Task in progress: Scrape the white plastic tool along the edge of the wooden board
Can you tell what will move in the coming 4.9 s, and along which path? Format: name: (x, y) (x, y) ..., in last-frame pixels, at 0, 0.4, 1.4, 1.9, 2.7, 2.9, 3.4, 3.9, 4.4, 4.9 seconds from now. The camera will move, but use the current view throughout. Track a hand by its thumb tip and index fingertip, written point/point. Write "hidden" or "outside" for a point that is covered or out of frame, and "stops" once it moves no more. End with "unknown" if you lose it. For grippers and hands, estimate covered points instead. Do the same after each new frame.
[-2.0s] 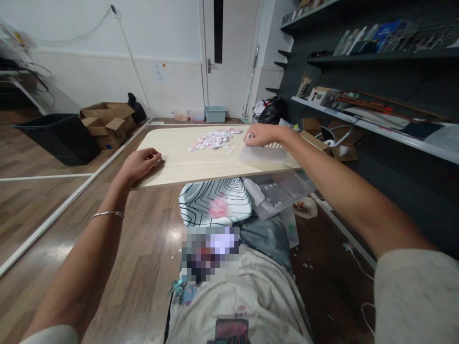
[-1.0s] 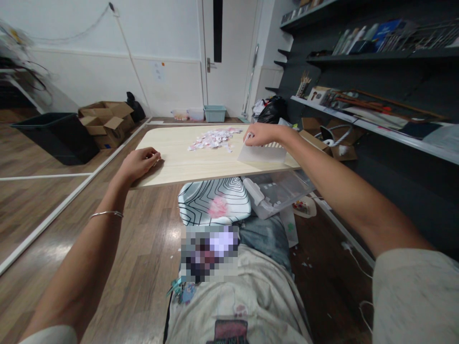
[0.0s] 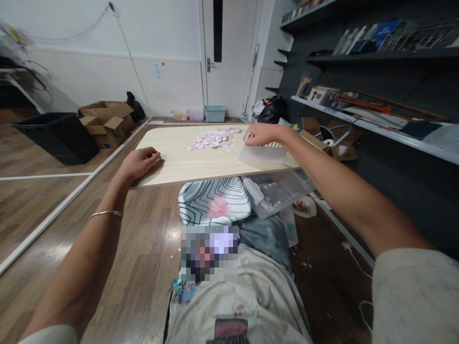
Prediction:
white plastic scraper card: (262, 153) (262, 153) (262, 153) (262, 152) (254, 147) (255, 147) (278, 155) (276, 151) (279, 159) (276, 154)
right hand: (248, 148)/(251, 144) (248, 147)/(252, 144) (247, 147)/(250, 146) (247, 143)/(250, 145) (241, 137)/(243, 141) (241, 140)/(241, 144) (261, 148)/(265, 150) (258, 144)/(256, 146) (264, 156)/(265, 159) unknown

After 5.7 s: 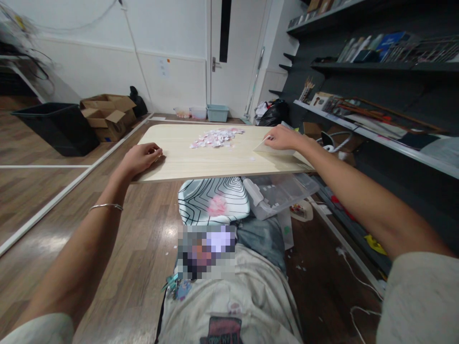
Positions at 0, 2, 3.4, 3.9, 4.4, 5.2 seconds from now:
white plastic scraper card: (274, 150) (278, 164) (278, 164) hidden hidden hidden
right hand: (262, 146)/(262, 148) (268, 157)/(270, 163) (270, 159)/(272, 163) unknown

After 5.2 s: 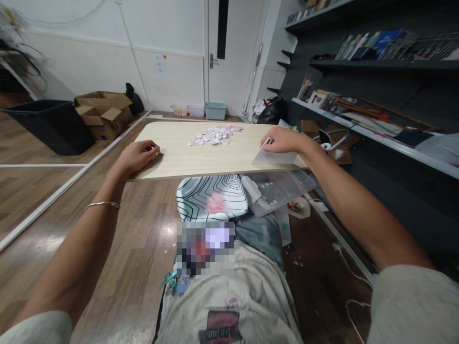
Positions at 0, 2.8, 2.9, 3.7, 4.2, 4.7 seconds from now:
white plastic scraper card: hidden hidden (261, 154) (276, 156) (282, 165) (293, 154)

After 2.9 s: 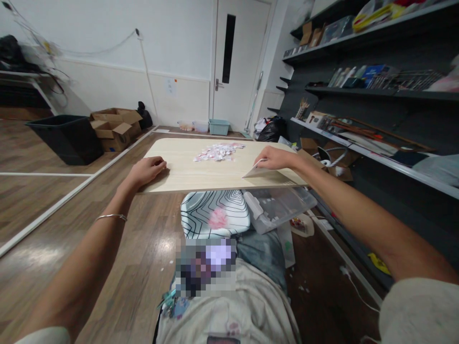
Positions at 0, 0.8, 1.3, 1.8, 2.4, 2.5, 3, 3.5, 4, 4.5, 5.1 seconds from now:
white plastic scraper card: (263, 171) (276, 174) (282, 182) (293, 172) (272, 159) (270, 161) (282, 162) (288, 164) stops
right hand: (256, 167)/(256, 172) (266, 168)/(264, 171) (272, 180)/(270, 184) (289, 159)/(285, 162) (266, 152)/(262, 150) (263, 158)/(262, 156) (272, 155)/(278, 154) (278, 158)/(282, 158) stops

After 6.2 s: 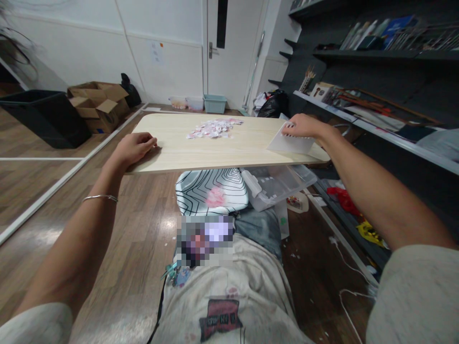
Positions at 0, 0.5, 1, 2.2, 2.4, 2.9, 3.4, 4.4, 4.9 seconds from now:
white plastic scraper card: (290, 141) (290, 141) (286, 139) (254, 134) (246, 131) (256, 137) (253, 137) (262, 145) (261, 139)
right hand: (279, 134)/(284, 135) (279, 134)/(285, 135) (273, 132)/(281, 132) (250, 121)/(253, 125) (241, 119)/(245, 123) (252, 127)/(253, 132) (248, 127)/(252, 132) (259, 139)/(264, 143) (254, 128)/(258, 132)

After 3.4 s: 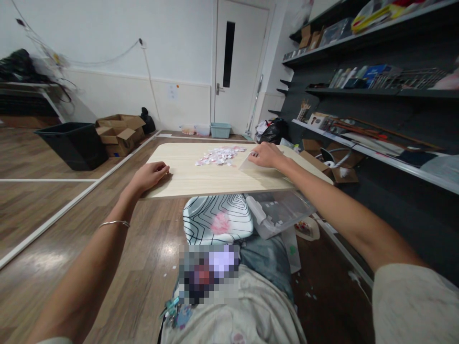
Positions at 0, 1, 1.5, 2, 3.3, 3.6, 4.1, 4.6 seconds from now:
white plastic scraper card: (255, 164) (264, 172) (263, 166) (250, 168) (280, 172) (281, 174) (266, 180) (247, 187)
right hand: (251, 156)/(254, 160) (261, 167)/(266, 171) (256, 157)/(260, 159) (243, 162)/(247, 162) (267, 162)/(270, 160) (267, 163)/(271, 161) (254, 172)/(258, 169) (231, 181)/(234, 175)

